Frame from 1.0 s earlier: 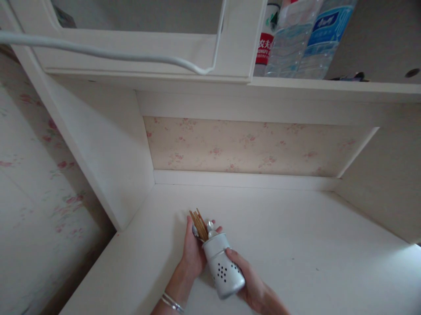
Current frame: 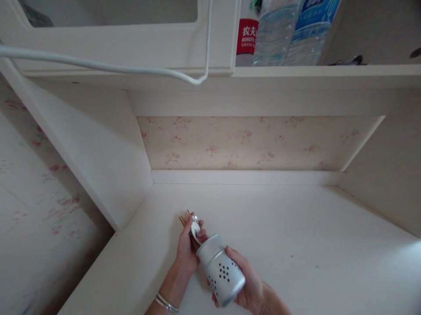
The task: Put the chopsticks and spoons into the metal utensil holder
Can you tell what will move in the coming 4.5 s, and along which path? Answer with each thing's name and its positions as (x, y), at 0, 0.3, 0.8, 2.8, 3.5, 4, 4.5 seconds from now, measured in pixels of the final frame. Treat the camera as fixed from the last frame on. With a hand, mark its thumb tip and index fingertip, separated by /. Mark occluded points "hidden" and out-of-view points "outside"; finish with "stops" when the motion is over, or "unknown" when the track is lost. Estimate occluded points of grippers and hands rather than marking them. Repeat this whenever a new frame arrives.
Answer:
perforated metal utensil holder: (221, 270) (220, 277) (215, 271) (212, 272) (224, 232) (199, 189) (198, 190)
bunch of chopsticks and spoons: (193, 230) (179, 228) (159, 213) (167, 205) stops
left hand: (194, 216)/(199, 220) (176, 205)/(177, 209) (174, 190)/(169, 190) (166, 196)/(168, 195) (187, 251)/(187, 237) (184, 249)/(188, 237) (184, 249)/(187, 238)
right hand: (225, 246)/(208, 260) (225, 252)/(209, 268) (221, 250)/(207, 260) (217, 260)/(202, 260) (223, 235)/(228, 222) (195, 195)/(203, 184) (207, 211)/(216, 201)

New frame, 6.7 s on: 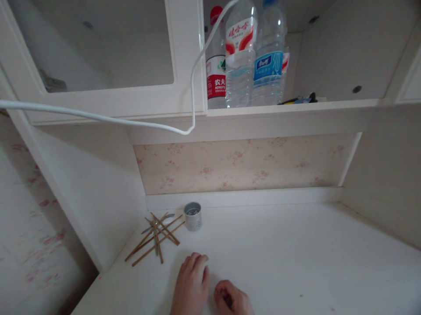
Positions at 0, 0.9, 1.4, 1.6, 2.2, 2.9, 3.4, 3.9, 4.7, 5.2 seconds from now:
bunch of chopsticks and spoons: (157, 236) (157, 236) (157, 236) (157, 236) (157, 236) (157, 230) (161, 227) (161, 235) (148, 292) (146, 287)
left hand: (203, 266)/(209, 260) (222, 274)/(227, 289) (222, 276)/(227, 291) (222, 278)/(227, 294) (222, 279)/(226, 294) (170, 226)/(165, 223) (176, 223)/(172, 214) (173, 231)/(173, 221) (161, 280)/(162, 260) (145, 291)/(147, 278)
right hand: (216, 291)/(213, 296) (220, 304)/(212, 303) (220, 306)/(212, 304) (222, 307)/(213, 307) (221, 308)/(214, 309) (216, 308)/(211, 313) (215, 303)/(210, 308) (216, 303)/(211, 308) (208, 290)/(206, 283) (194, 225)/(199, 209)

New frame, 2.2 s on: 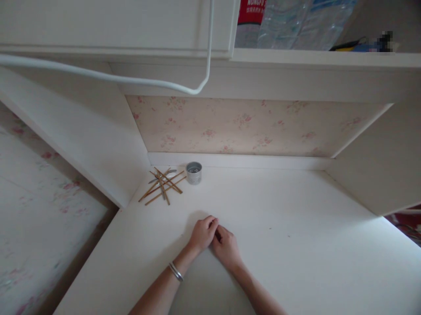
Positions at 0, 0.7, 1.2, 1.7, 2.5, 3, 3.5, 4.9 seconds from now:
perforated metal utensil holder: (194, 173) (194, 173) (194, 173) (194, 173) (194, 173) (193, 174) (198, 181) (220, 209)
bunch of chopsticks and spoons: (162, 184) (163, 183) (166, 181) (167, 186) (160, 223) stops
left hand: (217, 219)/(220, 227) (174, 181)/(170, 179) (179, 179)/(175, 171) (177, 184)/(176, 177) (170, 217)/(170, 205) (159, 223)/(160, 216) (153, 226)/(154, 222) (156, 231)/(152, 228)
right hand: (215, 234)/(210, 234) (212, 234)/(208, 236) (211, 231)/(208, 233) (212, 231)/(208, 233) (207, 225)/(205, 220) (196, 182)/(201, 169) (200, 183)/(200, 182) unknown

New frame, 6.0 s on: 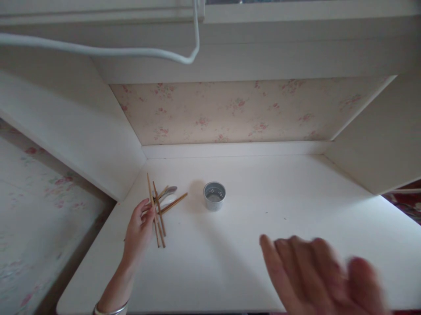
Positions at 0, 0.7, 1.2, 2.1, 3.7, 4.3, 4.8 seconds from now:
wooden chopstick: (153, 210) (201, 163) (209, 170) (214, 176) stops
wooden chopstick: (159, 208) (159, 208) (159, 208) (159, 208) (159, 208) (155, 209) (163, 192)
left hand: (154, 208)/(150, 200) (202, 163)/(202, 161) (211, 169)/(211, 168) (215, 173)/(215, 173) (201, 202)/(203, 202) (207, 213)/(206, 207) unknown
right hand: (321, 269)/(309, 300) (224, 231)/(230, 247) (223, 231)/(229, 247) (223, 231)/(229, 246) (174, 209)/(172, 214) (158, 214)/(157, 205) (168, 200)/(164, 198)

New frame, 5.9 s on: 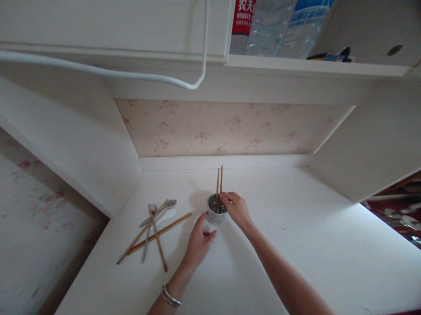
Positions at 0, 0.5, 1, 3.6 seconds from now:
perforated metal utensil holder: (216, 211) (219, 208) (239, 215) (237, 224)
wooden chopstick: (158, 238) (158, 238) (158, 238) (239, 200)
left hand: (216, 231)/(207, 214) (217, 230)/(210, 214) (212, 232)/(213, 226) (235, 202)/(237, 204)
right hand: (222, 195)/(218, 195) (222, 209)/(225, 193) (233, 224)/(240, 205) (231, 234)/(238, 212)

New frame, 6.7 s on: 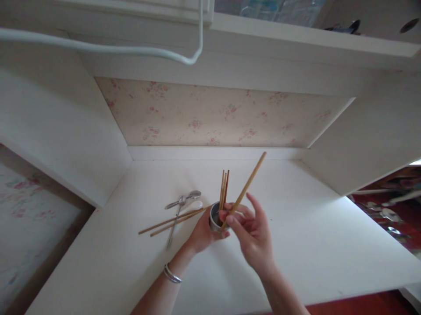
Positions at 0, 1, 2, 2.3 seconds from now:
wooden chopstick: (244, 190) (227, 199) stops
left hand: (231, 233)/(227, 205) (231, 235)/(224, 206) (191, 229)/(196, 224) (164, 223)/(166, 221)
right hand: (231, 218)/(241, 196) (227, 204)/(225, 203) (216, 230)/(225, 209) (216, 230)/(225, 208)

